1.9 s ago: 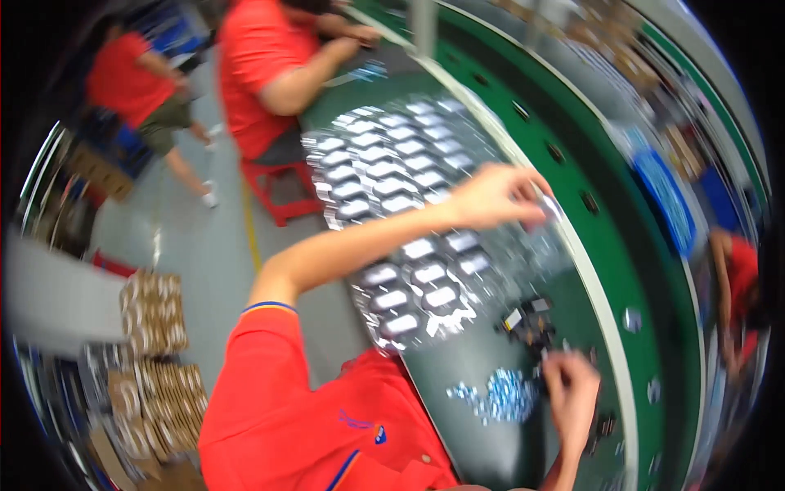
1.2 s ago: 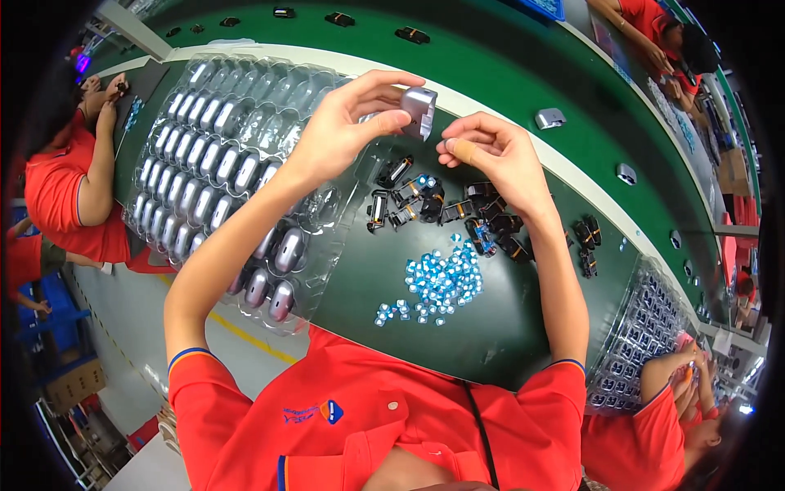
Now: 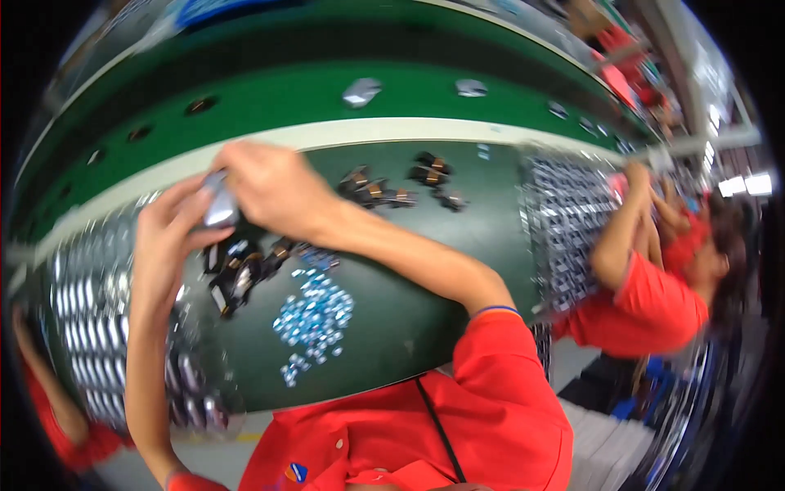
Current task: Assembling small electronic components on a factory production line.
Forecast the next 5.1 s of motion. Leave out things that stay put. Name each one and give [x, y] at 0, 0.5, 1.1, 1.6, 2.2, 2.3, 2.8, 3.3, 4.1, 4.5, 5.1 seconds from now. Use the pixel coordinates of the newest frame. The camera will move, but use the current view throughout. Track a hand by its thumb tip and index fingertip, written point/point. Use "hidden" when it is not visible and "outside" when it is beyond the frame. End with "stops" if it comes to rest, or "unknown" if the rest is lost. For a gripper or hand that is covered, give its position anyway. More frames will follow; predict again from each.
silver earbud case shell: [218, 201] [246, 174] [154, 143] [177, 138] [200, 142] [196, 144] [179, 148] [182, 167] [319, 82] [344, 83] [344, 83]
silver earbud case shell: hidden hidden hidden hidden hidden hidden hidden hidden hidden [127, 317] [194, 182]
black electronic insert: [200, 106] [200, 106] [250, 98] [301, 95] [223, 131] [217, 133] [189, 149] [206, 165] hidden hidden hidden
left hand: [206, 187]/[214, 176] [228, 186]/[230, 158] [154, 154]/[153, 129] [177, 152]/[180, 124] [195, 155]/[196, 129] [191, 158]/[193, 132] [178, 163]/[183, 143] [192, 176]/[204, 146] [119, 218]/[121, 208] [131, 318]/[117, 304] [191, 201]/[188, 159]
right hand: [235, 175]/[225, 166] [247, 153]/[236, 146] [212, 114]/[211, 107] [297, 102]/[293, 88] [218, 146]/[211, 122] [213, 148]/[207, 124] [201, 155]/[205, 138] [200, 159]/[181, 164] [310, 91]/[301, 73] [298, 281]/[287, 271] [264, 199]/[266, 195]

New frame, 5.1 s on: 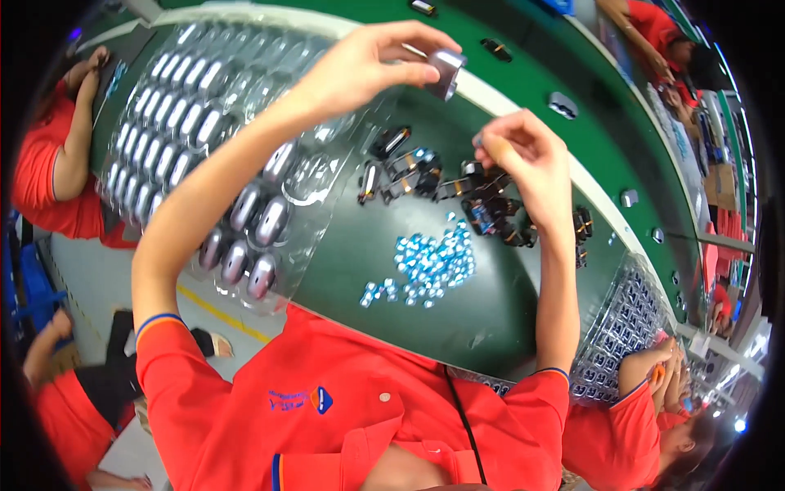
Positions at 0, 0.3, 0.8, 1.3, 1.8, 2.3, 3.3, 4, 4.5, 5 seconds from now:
silver earbud case shell: [444, 72] [483, 76] [487, 107] [488, 94] [467, 54] [488, 68] [480, 73] [492, 102] [544, 102] [588, 132]
black electronic insert: [495, 49] [495, 49] [495, 49] [495, 49] [530, 65] [500, 77] [494, 76] [501, 109] hidden hidden
left hand: [430, 82]/[451, 51] [457, 87]/[473, 62] [449, 107]/[476, 94] [447, 89]/[471, 72] [438, 64]/[454, 42] [464, 70]/[474, 48] [462, 72]/[469, 51] [465, 99]/[479, 77] [228, 68]/[226, 42] [217, 44]/[215, 17]
right hand: [485, 138]/[483, 136] [486, 96]/[483, 89] [481, 102]/[478, 96] [473, 91]/[467, 83] [529, 78]/[531, 64] [492, 96]/[507, 73] [487, 97]/[498, 76] [502, 102]/[466, 79] [545, 103]/[551, 90] [451, 221]/[453, 208]

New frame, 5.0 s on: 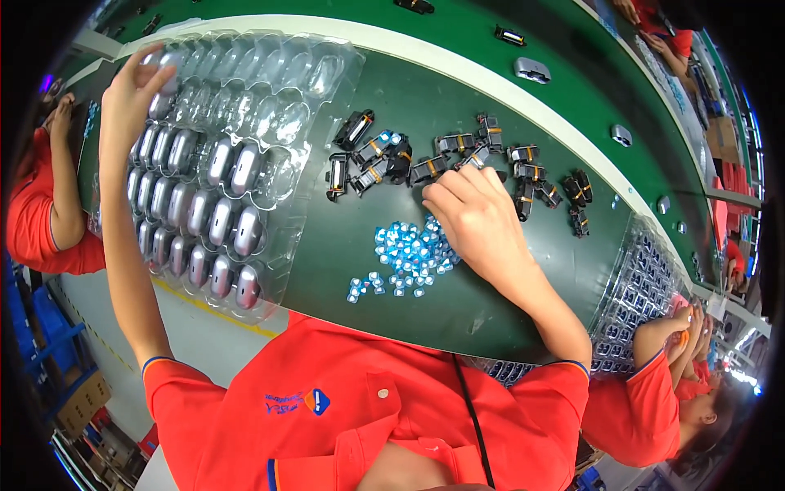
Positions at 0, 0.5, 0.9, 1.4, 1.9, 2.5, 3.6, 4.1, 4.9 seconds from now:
silver earbud case shell: [166, 81] [452, 42] [450, 59] [452, 77] [461, 81] [449, 38] [443, 39] [482, 62] [597, 119]
black electronic insert: [510, 37] [510, 37] [510, 37] [510, 37] [510, 37] [513, 39] [484, 23] [461, 48] hidden
left hand: [181, 64]/[176, 38] [449, 38]/[456, 14] [458, 43]/[459, 33] [463, 56]/[458, 52] [462, 91]/[482, 57] [450, 47]/[450, 24] [450, 40]/[448, 29] [455, 68]/[467, 46] [161, 87]/[153, 75]
right hand: [439, 205]/[438, 192] [485, 56]/[481, 50] [488, 54]/[487, 45] [476, 58]/[479, 46] [490, 57]/[489, 45] [514, 60]/[514, 45] [468, 59]/[481, 36] [496, 63]/[447, 40] [538, 144]/[537, 122]

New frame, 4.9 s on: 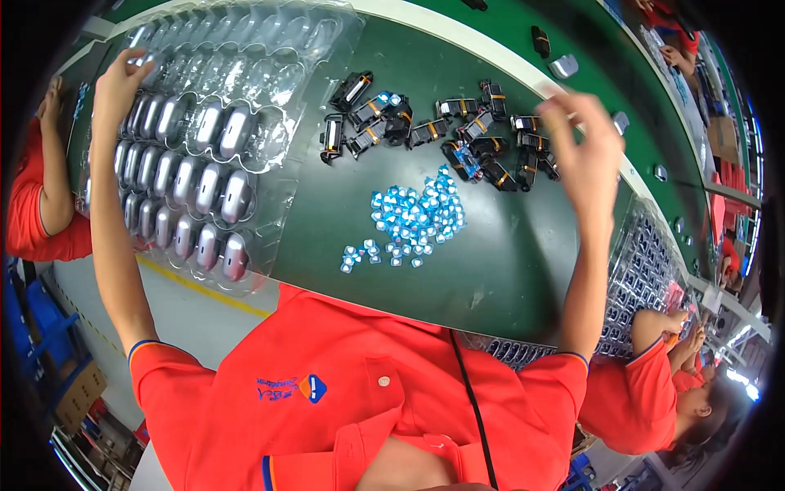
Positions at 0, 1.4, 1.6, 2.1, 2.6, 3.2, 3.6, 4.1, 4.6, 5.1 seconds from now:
silver earbud case shell: [142, 66] [488, 28] [489, 42] [483, 19] [474, 11] [483, 22] [482, 21] [496, 38] [604, 78] [623, 108]
black electronic insert: [540, 41] [540, 41] [540, 41] [562, 54] [577, 63] [517, 20] [511, 26] [517, 38] hidden hidden
black electronic insert: [514, 19] [514, 19] [514, 19] [514, 19] [514, 19] [514, 19] [514, 19] [514, 19] [514, 19] [564, 51]
left hand: [149, 64]/[141, 53] [460, 25]/[484, 8] [466, 34]/[495, 22] [455, 20]/[481, 5] [452, 15]/outside [469, 26]/[484, 0] [468, 23]/outside [479, 37]/[496, 13] outside outside
right hand: [543, 111]/[541, 88] [496, 45]/[491, 35] [490, 47]/[486, 34] [540, 46]/[537, 37] [565, 62]/[577, 53] [506, 48]/[524, 24] [491, 52]/[508, 28] [511, 42]/[476, 33] [602, 70]/[609, 65] [548, 47]/[558, 30]

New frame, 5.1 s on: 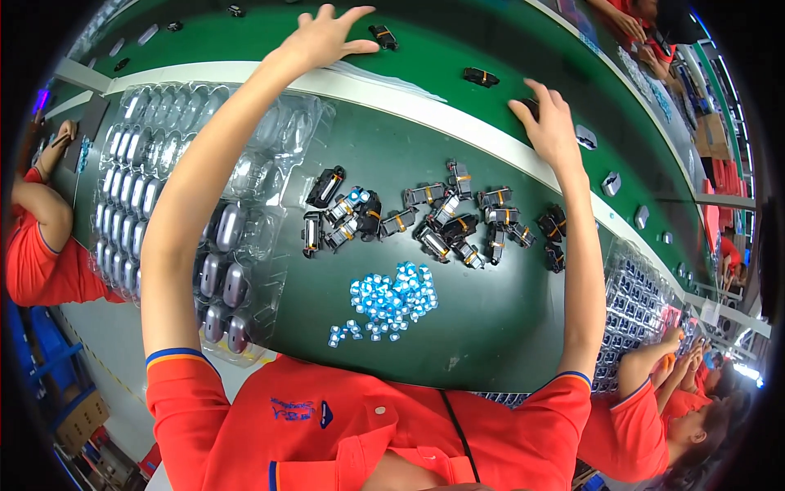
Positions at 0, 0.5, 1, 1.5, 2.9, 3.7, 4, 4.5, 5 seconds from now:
silver earbud case shell: hidden hidden hidden hidden hidden [224, 220] [346, 225] [388, 219] [404, 236]
black electronic insert: [480, 77] [500, 107] hidden hidden hidden hidden hidden hidden hidden
bunch of black electronic inserts: [383, 37] [379, 53] [382, 180] [387, 218] hidden hidden hidden hidden hidden
clear plastic film strip: [386, 81] [419, 100] [428, 154] [546, 408] hidden hidden hidden hidden hidden
left hand: [371, 49]/[373, 6] [403, 58]/[403, 43] [420, 147]/[422, 127] [409, 167]/[416, 146] [193, 178]/[195, 161] [224, 228]/[212, 187] [332, 237]/[331, 185] [379, 232]/[397, 209] [390, 244]/[410, 231]
right hand: [516, 102]/[526, 80] [500, 119]/[502, 100] [458, 133]/[454, 112] [553, 401]/[554, 400] [422, 309]/[424, 301] [457, 298]/[456, 295] [435, 215]/[427, 202] [408, 204]/[405, 187] [406, 208]/[401, 190]

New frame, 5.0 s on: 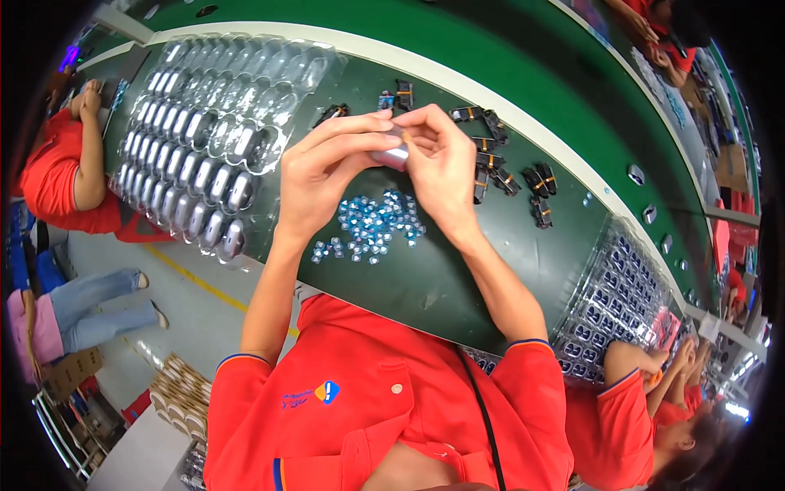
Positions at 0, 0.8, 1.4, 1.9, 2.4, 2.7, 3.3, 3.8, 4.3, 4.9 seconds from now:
silver earbud case shell: [390, 152] [376, 106] [388, 96] [392, 102] [396, 101] [406, 102] [447, 110] [563, 82] [585, 99] [585, 99]
silver earbud case shell: outside outside outside outside outside outside outside [514, 28] [529, 31] [428, 13]
black electronic insert: hidden [496, 115] [432, 89] [421, 96] [425, 94] [436, 96] [456, 114] hidden hidden hidden
black electronic insert: outside outside outside outside outside outside outside outside [394, 0] [494, 36]
left hand: [376, 153]/[391, 138] [376, 121]/[386, 91] [382, 103]/[383, 70] [392, 109]/[393, 72] [395, 106]/[398, 70] [402, 106]/[404, 68] [425, 106]/[434, 75] [512, 50]/[525, 37] [516, 32]/[529, 23] [427, 11]/outside
right hand: [396, 134]/[394, 120] [500, 118]/[495, 100] [441, 126]/[446, 97] [423, 123]/[438, 91] [427, 120]/[438, 95] [437, 120]/[449, 91] [467, 117]/[432, 95] [552, 90]/[555, 80] [527, 84]/[528, 75] [495, 50]/[494, 42]

